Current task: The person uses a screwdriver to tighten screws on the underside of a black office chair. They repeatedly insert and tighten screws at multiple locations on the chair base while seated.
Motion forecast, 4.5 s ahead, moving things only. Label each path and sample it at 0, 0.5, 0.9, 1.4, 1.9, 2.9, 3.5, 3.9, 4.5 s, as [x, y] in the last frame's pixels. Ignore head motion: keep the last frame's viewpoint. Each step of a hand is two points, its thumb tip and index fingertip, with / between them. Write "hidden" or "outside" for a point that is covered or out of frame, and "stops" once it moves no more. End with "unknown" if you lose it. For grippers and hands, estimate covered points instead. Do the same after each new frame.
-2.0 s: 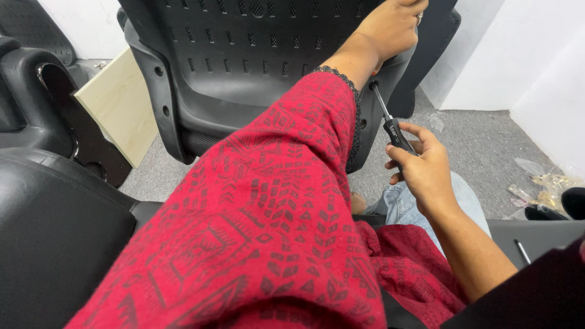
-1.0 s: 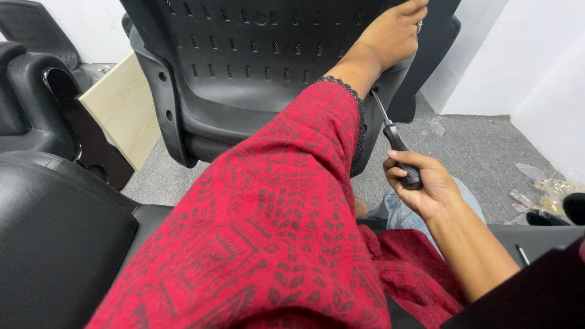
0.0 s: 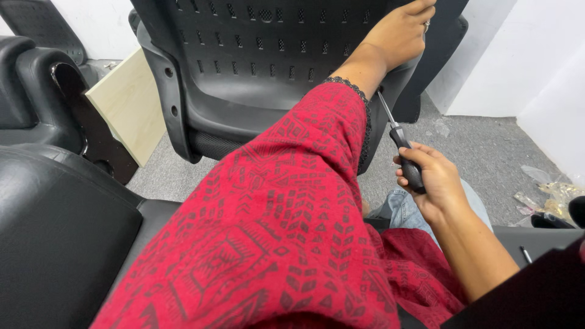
black-handled screwdriver: [399, 140] [395, 133] [397, 133] [395, 137] [395, 138] [389, 143] [385, 142] [384, 141] [396, 136]
right hand: [405, 150]/[405, 147] [398, 137]/[392, 131] [410, 132]/[396, 132] [396, 145]/[399, 143] [400, 145]/[400, 137] [381, 166]/[396, 139] [381, 168]/[391, 136] [377, 164]/[390, 133] [410, 136]/[395, 133]

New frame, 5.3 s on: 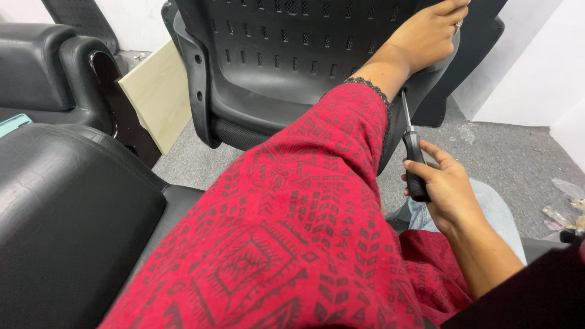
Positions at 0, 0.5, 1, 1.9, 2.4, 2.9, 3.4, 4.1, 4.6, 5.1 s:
black-handled screwdriver: [411, 144] [411, 145] [410, 143] [410, 140] [420, 135] [413, 142] [408, 144] [413, 141] stops
right hand: [408, 164]/[415, 144] [399, 167]/[416, 142] [405, 155]/[414, 137] [422, 139]/[410, 140] [438, 135]/[421, 137] [422, 144]/[412, 145] [400, 164]/[408, 140] [417, 146]/[413, 147] [408, 152]/[405, 146] [401, 164]/[423, 135]

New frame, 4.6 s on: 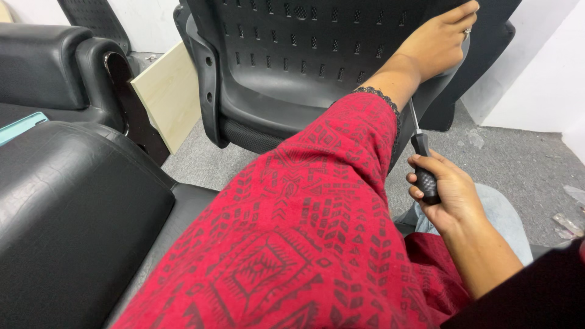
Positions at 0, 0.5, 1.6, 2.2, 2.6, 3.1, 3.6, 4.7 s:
left hand: [450, 49]/[448, 36] [448, 50]/[448, 39] [452, 51]/[450, 40] [416, 63]/[437, 47] [415, 63]/[439, 46] [414, 64]/[438, 49] [427, 61]/[439, 52] [452, 52]/[452, 39]
right hand: [418, 158]/[415, 151] [410, 169]/[434, 141] [443, 142]/[427, 138] [418, 173]/[430, 144] [414, 177]/[432, 143] [416, 165]/[434, 137] [435, 146]/[425, 138] [416, 159]/[431, 142]

